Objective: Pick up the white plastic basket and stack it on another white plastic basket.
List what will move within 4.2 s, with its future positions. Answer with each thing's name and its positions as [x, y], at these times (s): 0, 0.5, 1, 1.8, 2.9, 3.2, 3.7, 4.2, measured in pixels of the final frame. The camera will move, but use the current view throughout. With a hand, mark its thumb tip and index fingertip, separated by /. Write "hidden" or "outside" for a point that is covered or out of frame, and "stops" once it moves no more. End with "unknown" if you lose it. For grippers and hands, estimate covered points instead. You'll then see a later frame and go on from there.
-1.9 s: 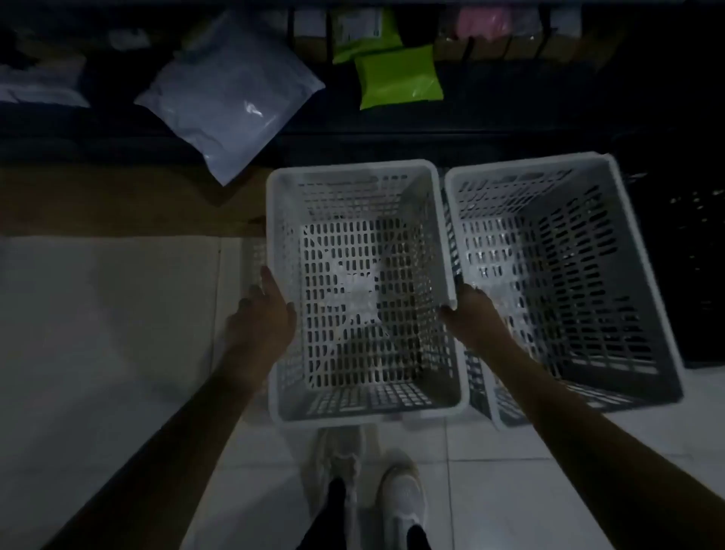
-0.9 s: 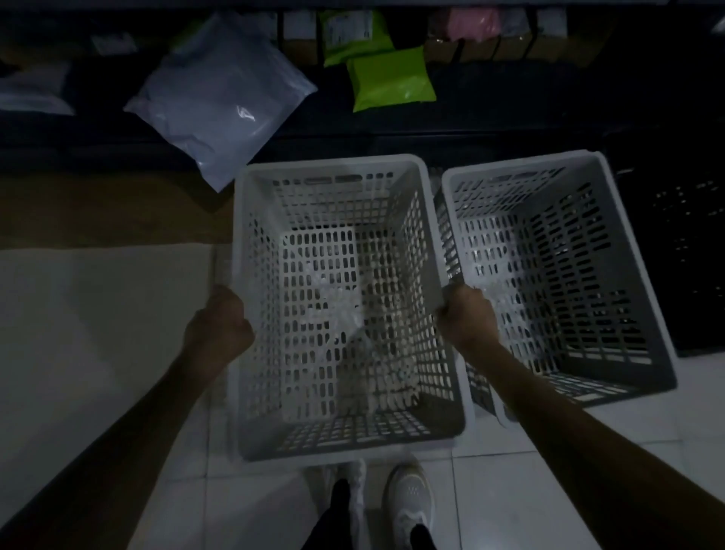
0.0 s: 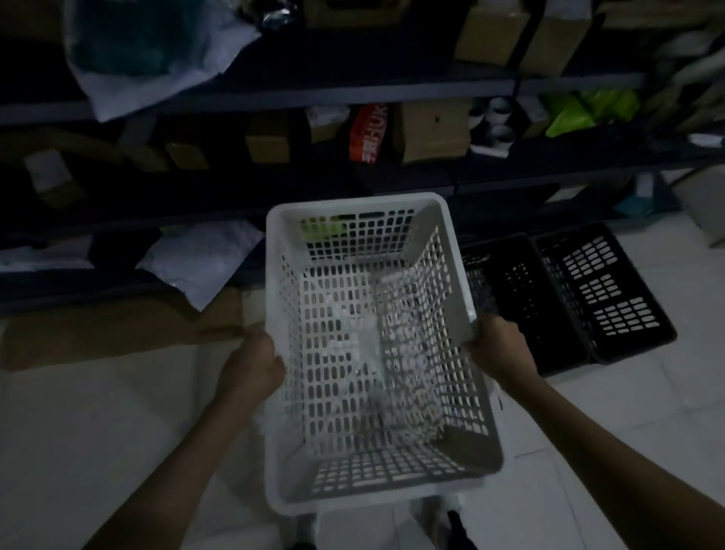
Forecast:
white plastic basket: [374, 352] [441, 349] [438, 361] [434, 363] [435, 364] [470, 347] [524, 307] [531, 306]
left hand: [281, 353]/[261, 330] [397, 349]/[370, 333] [400, 361]/[383, 351] [407, 364]/[389, 349] [407, 361]/[391, 349] [437, 331]/[417, 316] [520, 295]/[496, 276] [533, 293]/[506, 277]
right hand: [468, 341]/[477, 341] [545, 324]/[551, 319] [526, 335]/[531, 328] [527, 338]/[531, 329] [531, 336]/[536, 332] [571, 322]/[576, 318] [635, 285]/[651, 278] [630, 278]/[641, 272]

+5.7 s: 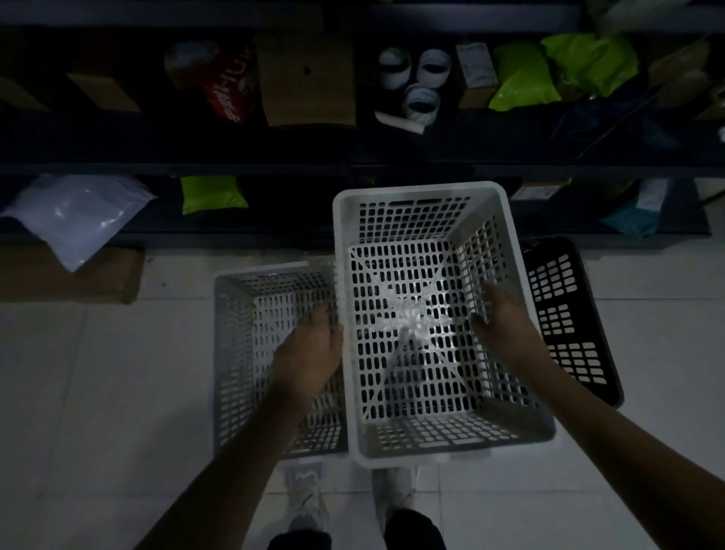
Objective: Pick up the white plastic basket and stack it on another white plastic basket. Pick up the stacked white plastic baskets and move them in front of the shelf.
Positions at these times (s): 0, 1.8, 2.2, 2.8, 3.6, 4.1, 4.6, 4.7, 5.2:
white plastic basket: [283, 352] [243, 371] [226, 378] [175, 374] [72, 461] outside [493, 407] [494, 379] [511, 321]
left hand: [340, 322]/[330, 311] [177, 390]/[173, 371] [158, 392]/[151, 372] [72, 400]/[72, 369] outside outside [261, 419]/[228, 358] [272, 385]/[239, 336] [344, 328]/[328, 289]
right hand: [472, 317]/[479, 281] [309, 399]/[318, 391] [295, 393]/[287, 391] [264, 397]/[262, 391] outside outside outside outside outside

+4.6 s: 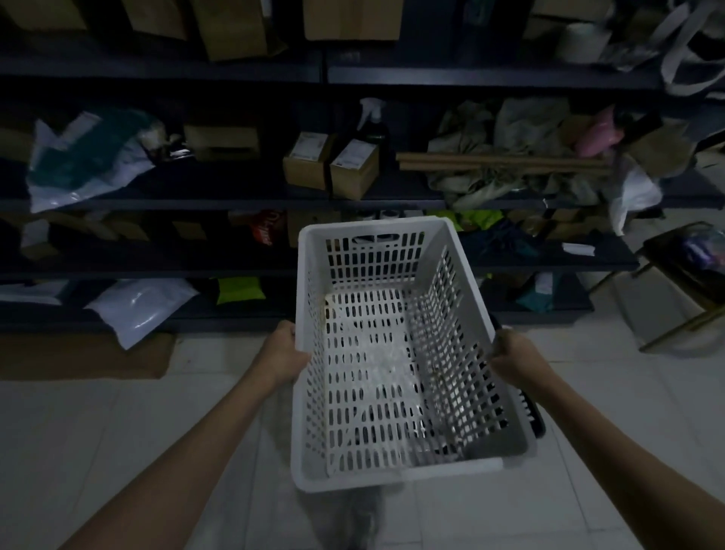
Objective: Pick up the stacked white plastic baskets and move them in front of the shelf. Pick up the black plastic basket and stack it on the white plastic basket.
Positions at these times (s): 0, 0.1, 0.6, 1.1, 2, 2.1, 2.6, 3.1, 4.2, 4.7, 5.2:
white plastic basket: [399, 357] [399, 354] [399, 353] [399, 358] [398, 352] [399, 351] [327, 333] stops
black plastic basket: [530, 408] [530, 408] [530, 408] [530, 408] [530, 408] [530, 408] [530, 408] [530, 408] [530, 408] [530, 408] [474, 381]
left hand: [314, 352]/[301, 334] [316, 345]/[305, 328] [341, 332]/[334, 318] [344, 330]/[338, 312] [342, 328]/[336, 311] [342, 329]/[336, 308] [371, 324]/[355, 302] [435, 330]/[410, 309] [584, 317]/[556, 303] [513, 361]/[494, 352] [464, 395]/[454, 386]
right hand: [495, 359]/[498, 355] [492, 348]/[496, 343] [499, 335]/[504, 329] [502, 329]/[501, 320] [496, 328]/[498, 320] [493, 328]/[499, 324] [504, 313]/[505, 300] [522, 320]/[527, 289] [659, 304]/[645, 288] [563, 346]/[559, 332] [512, 377]/[515, 369]

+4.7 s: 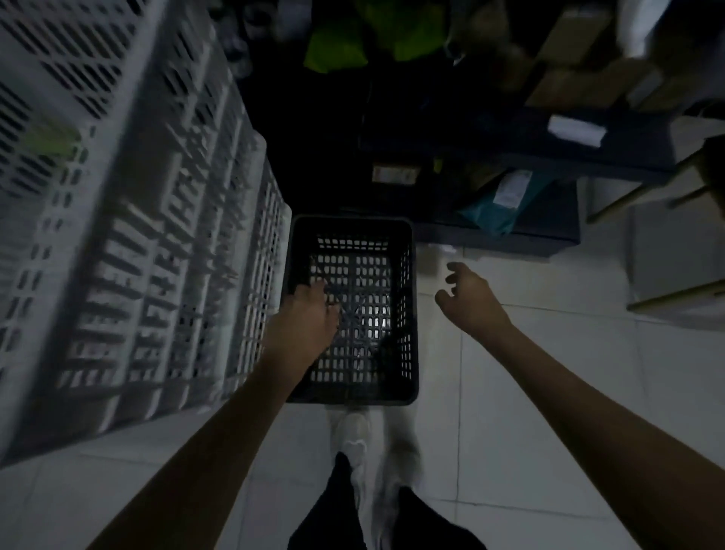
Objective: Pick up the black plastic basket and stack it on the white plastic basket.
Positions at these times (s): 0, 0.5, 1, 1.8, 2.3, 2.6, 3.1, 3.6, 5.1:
black plastic basket: [351, 312] [352, 315] [391, 325] [456, 341] [641, 428] hidden hidden hidden hidden
left hand: [336, 303]/[319, 283] [321, 332]/[314, 318] [331, 325]/[319, 307] [357, 320]/[352, 311] [352, 317]/[334, 281] unknown
right hand: [440, 292]/[450, 267] [402, 319]/[412, 308] [440, 328]/[454, 316] [549, 362]/[560, 344] outside unknown

